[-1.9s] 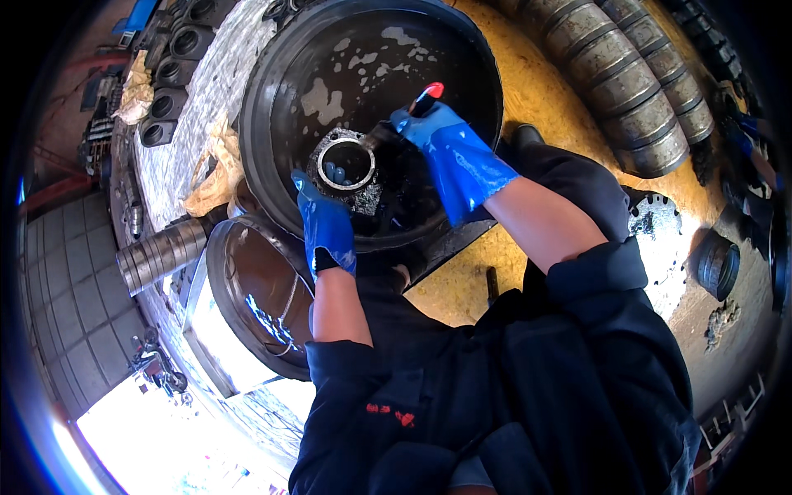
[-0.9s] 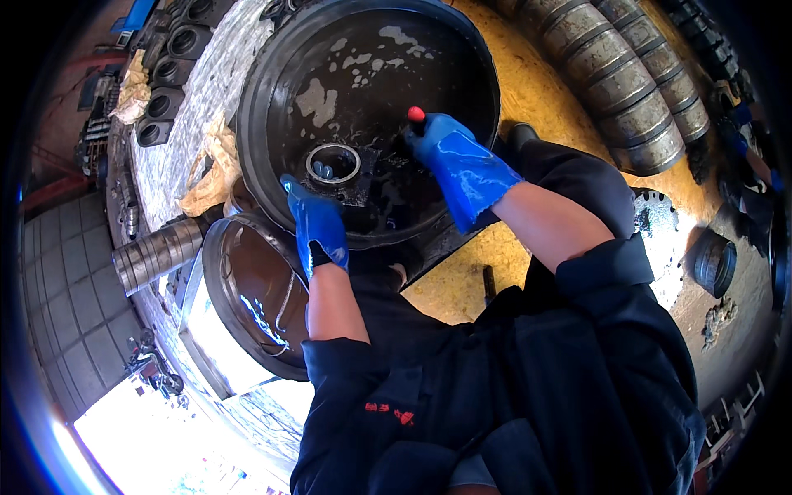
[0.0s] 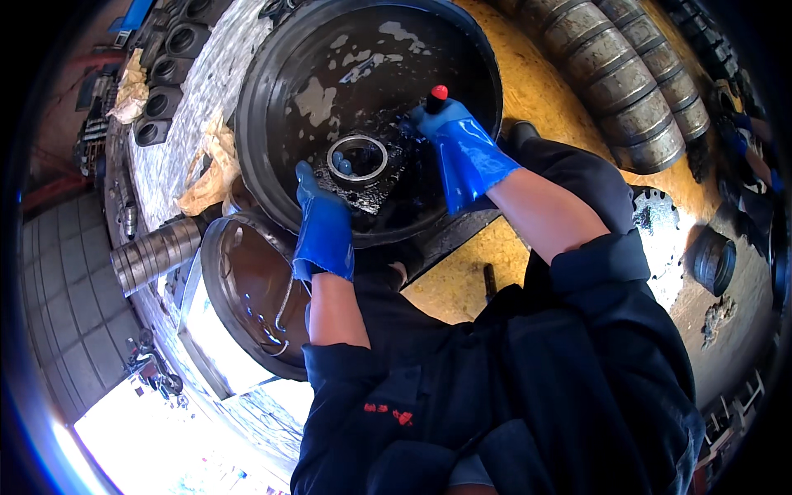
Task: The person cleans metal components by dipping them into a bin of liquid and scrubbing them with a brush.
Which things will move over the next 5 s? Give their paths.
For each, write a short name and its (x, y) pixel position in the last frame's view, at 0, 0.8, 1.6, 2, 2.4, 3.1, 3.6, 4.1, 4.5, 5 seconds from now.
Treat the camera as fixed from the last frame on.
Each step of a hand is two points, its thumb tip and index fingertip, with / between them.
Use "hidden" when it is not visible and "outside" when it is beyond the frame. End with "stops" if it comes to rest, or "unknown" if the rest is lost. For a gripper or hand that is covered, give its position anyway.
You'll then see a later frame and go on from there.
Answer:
metal flanged housing with round bore: (356, 163) (354, 161) (362, 164) (360, 165) (364, 162) (371, 163) (389, 176) (380, 179) (371, 179) (373, 189)
brush with red-tipped black handle: (427, 116) (422, 104) (405, 142) (386, 145) (423, 119) (410, 102) (402, 105) (394, 122) (391, 122) (413, 140)
left hand: (297, 163)/(319, 146) (293, 162)/(317, 149) (325, 154)/(338, 150) (324, 151)/(341, 150) (329, 168)/(324, 156) (336, 161)/(340, 154) (353, 155)/(349, 144) (353, 142)/(322, 145) (343, 158)/(328, 165) (353, 170)/(332, 181)
right hand: (409, 110)/(418, 113) (408, 105)/(420, 108) (385, 145)/(397, 146) (371, 157)/(382, 149) (416, 118)/(431, 113) (388, 100)/(397, 109) (381, 116)/(391, 112) (383, 143)/(396, 136) (392, 128)/(394, 127) (407, 160)/(415, 152)

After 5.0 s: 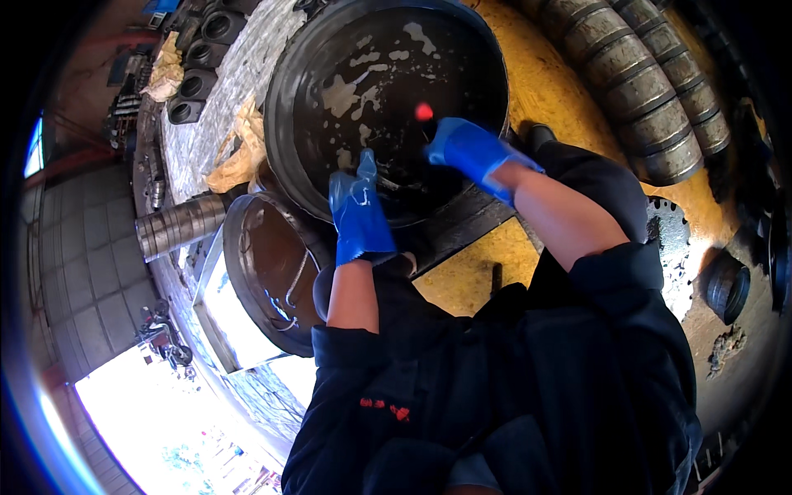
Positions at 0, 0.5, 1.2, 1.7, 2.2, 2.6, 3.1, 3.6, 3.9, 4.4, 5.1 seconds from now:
metal flanged housing with round bore: (387, 178) (382, 179) (374, 172) (378, 163) (375, 161) (376, 163) (369, 164) (368, 162) (372, 159) (380, 160) (371, 161)
brush with red-tipped black handle: (428, 135) (417, 108) (375, 130) (417, 104) (421, 101) (403, 104) (398, 134) (374, 146) (392, 132) (403, 134) (433, 113)
left hand: (370, 158)/(351, 168) (356, 170)/(362, 155) (341, 146)/(340, 143) (344, 145)/(344, 142) (342, 152)/(343, 151) (348, 155)/(345, 142) (329, 144)/(334, 136) (373, 162)/(350, 135) (372, 146)/(356, 122) (354, 137)/(356, 131) (347, 147)/(340, 133)
right hand: (421, 153)/(431, 146) (404, 119)/(415, 117) (356, 150)/(364, 143) (403, 113)/(411, 111) (404, 105)/(414, 111) (389, 106)/(394, 112) (398, 147)/(400, 133) (391, 153)/(394, 151) (426, 133)/(427, 133) (393, 122)/(392, 134) (419, 124)/(431, 118)

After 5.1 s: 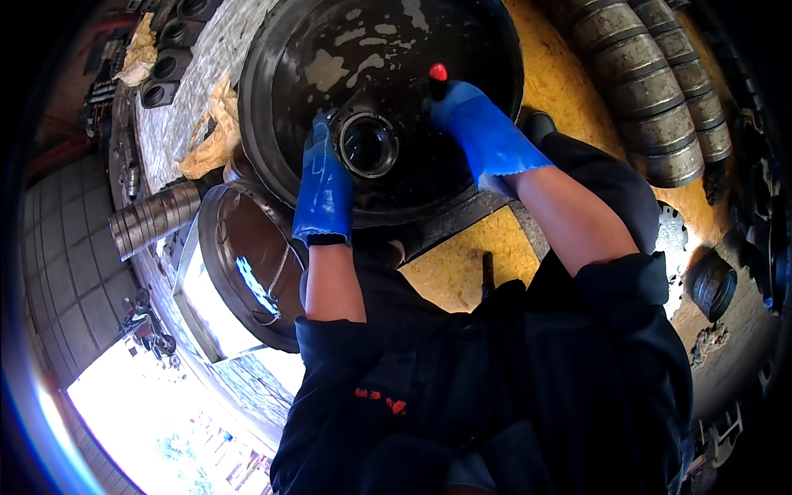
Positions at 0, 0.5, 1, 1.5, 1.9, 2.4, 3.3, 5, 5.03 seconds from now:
metal flanged housing with round bore: (366, 145) (347, 142) (366, 140) (370, 139) (379, 132) (378, 92) (383, 146) (367, 149) (368, 148)
brush with red-tipped black handle: (436, 93) (376, 126) (405, 98) (386, 137) (389, 124) (422, 86) (426, 93) (414, 125) (417, 125)
left hand: (339, 130)/(331, 112) (313, 120)/(325, 110) (318, 116)/(337, 106) (330, 105)/(345, 99) (352, 91)/(348, 85) (390, 102)/(358, 87) (359, 124)/(354, 122) (330, 147)/(321, 117) (331, 144)/(323, 116)
right hand: (420, 105)/(433, 98) (353, 140)/(363, 139) (389, 112)/(399, 110) (391, 134)/(376, 116) (389, 131)/(387, 114) (401, 100)/(409, 98) (411, 106)/(424, 100) (404, 135)/(410, 134) (407, 137)/(414, 135)

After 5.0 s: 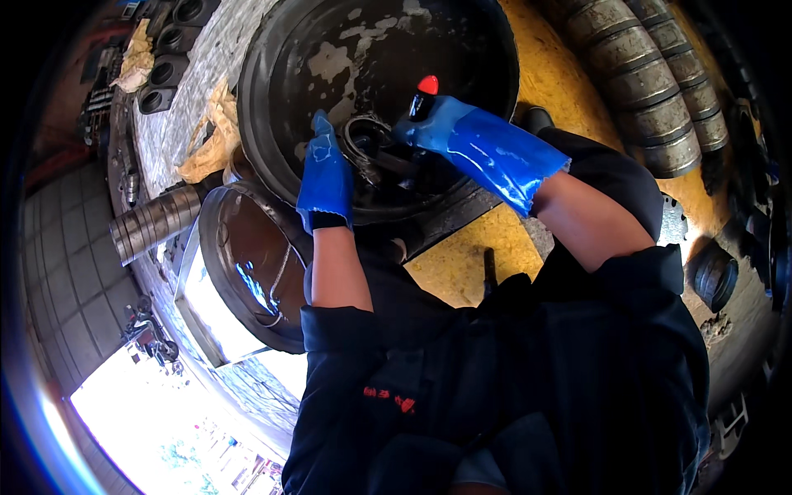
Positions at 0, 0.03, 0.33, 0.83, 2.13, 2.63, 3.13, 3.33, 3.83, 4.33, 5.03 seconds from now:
metal flanged housing with round bore: (365, 147) (366, 147) (372, 139) (378, 140) (388, 102) (386, 137) (378, 135) (376, 138) (374, 133) (384, 131) (380, 133)
brush with red-tipped black handle: (412, 123) (414, 122) (411, 104) (396, 113) (410, 73) (395, 99) (424, 85) (429, 85) (402, 119) (415, 99) (411, 116)
left hand: (328, 146)/(319, 117) (329, 144)/(321, 116) (332, 115)/(337, 121) (338, 104)/(346, 110) (367, 98)/(358, 89) (357, 113)/(353, 117) (346, 115)/(347, 120) (339, 116)/(344, 119) (334, 133)/(335, 131) (344, 107)/(350, 117) (342, 106)/(348, 118)
right hand: (402, 132)/(408, 131) (405, 134)/(412, 132) (399, 119)/(411, 113) (394, 120)/(395, 104) (400, 93)/(411, 88) (389, 113)/(394, 99) (405, 110)/(419, 107) (420, 101)/(432, 98) (376, 129)/(382, 127) (399, 115)/(411, 109) (413, 122)/(415, 104)

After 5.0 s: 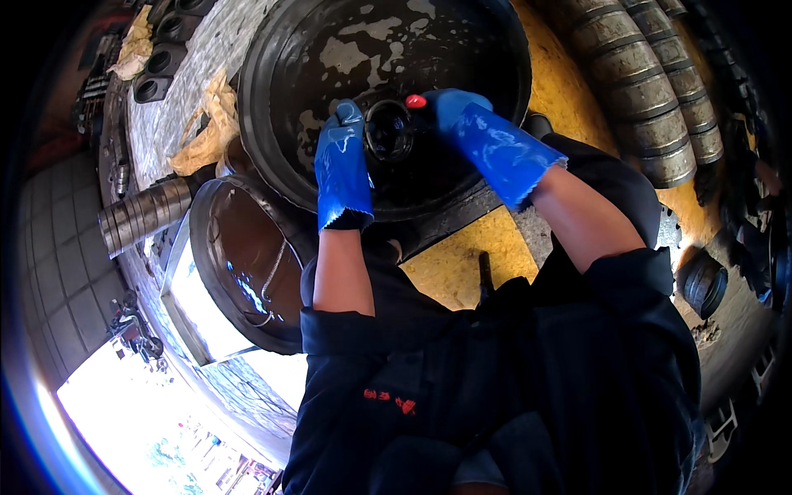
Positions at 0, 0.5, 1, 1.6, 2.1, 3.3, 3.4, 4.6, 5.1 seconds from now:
metal flanged housing with round bore: (387, 131) (397, 126) (385, 133) (387, 130) (389, 133) (387, 126) (383, 128) (388, 100) (388, 142)
brush with red-tipped black handle: (417, 116) (414, 89) (439, 85) (432, 90) (400, 90) (426, 137) (437, 134) (424, 95) (409, 107)
left hand: (352, 101)/(354, 113) (377, 97)/(373, 105) (347, 104)/(353, 115) (346, 105)/(353, 118) (343, 109)/(346, 116) (346, 129)/(338, 115) (345, 126)/(343, 121) (385, 113)/(370, 96) (366, 108)/(365, 103)
right hand: (419, 122)/(421, 105) (397, 111)/(409, 101) (428, 100)/(443, 93) (420, 97)/(434, 87) (380, 99)/(389, 99) (413, 147)/(416, 148) (421, 140)/(425, 141) (407, 104)/(416, 103) (401, 112)/(403, 100)

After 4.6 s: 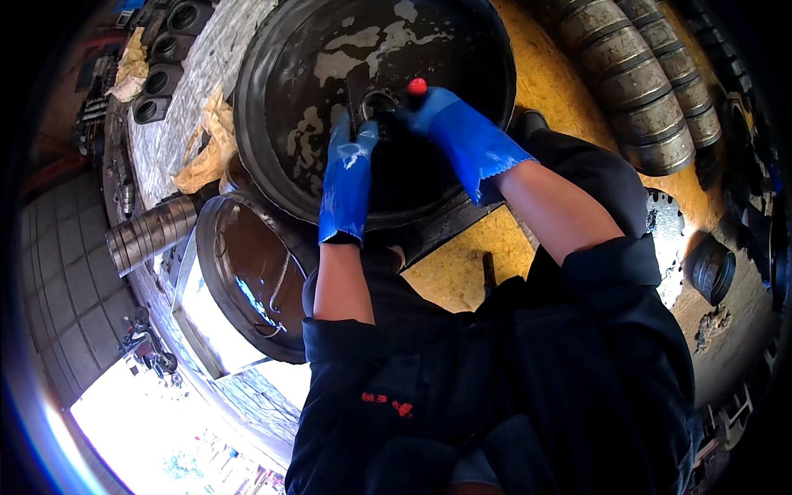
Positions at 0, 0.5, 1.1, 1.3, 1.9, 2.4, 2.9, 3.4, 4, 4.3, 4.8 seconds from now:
metal flanged housing with round bore: (375, 111) (377, 153) (385, 162) (386, 160) (387, 158) (378, 163) (378, 159) (381, 164) (376, 167) (376, 162) (382, 158)
brush with red-tipped black handle: (411, 103) (396, 116) (407, 117) (408, 118) (421, 93) (425, 133) (392, 132) (431, 95) (418, 138) (400, 140) (400, 124)
left hand: (372, 124)/(357, 109) (352, 121)/(352, 116) (368, 148)/(364, 128) (368, 149)/(368, 127) (359, 146)/(360, 126) (335, 149)/(334, 130) (346, 124)/(342, 125) (339, 153)/(339, 128) (326, 171)/(326, 131) (333, 165)/(332, 126) (341, 142)/(339, 120)
right hand: (394, 113)/(404, 111) (388, 121)/(390, 109) (401, 126)/(412, 118) (393, 135)/(402, 128) (404, 107)/(414, 103) (404, 155)/(414, 153) (381, 150)/(388, 141) (407, 110)/(418, 106) (405, 158)/(417, 157) (389, 156)/(398, 153) (392, 145)/(397, 136)

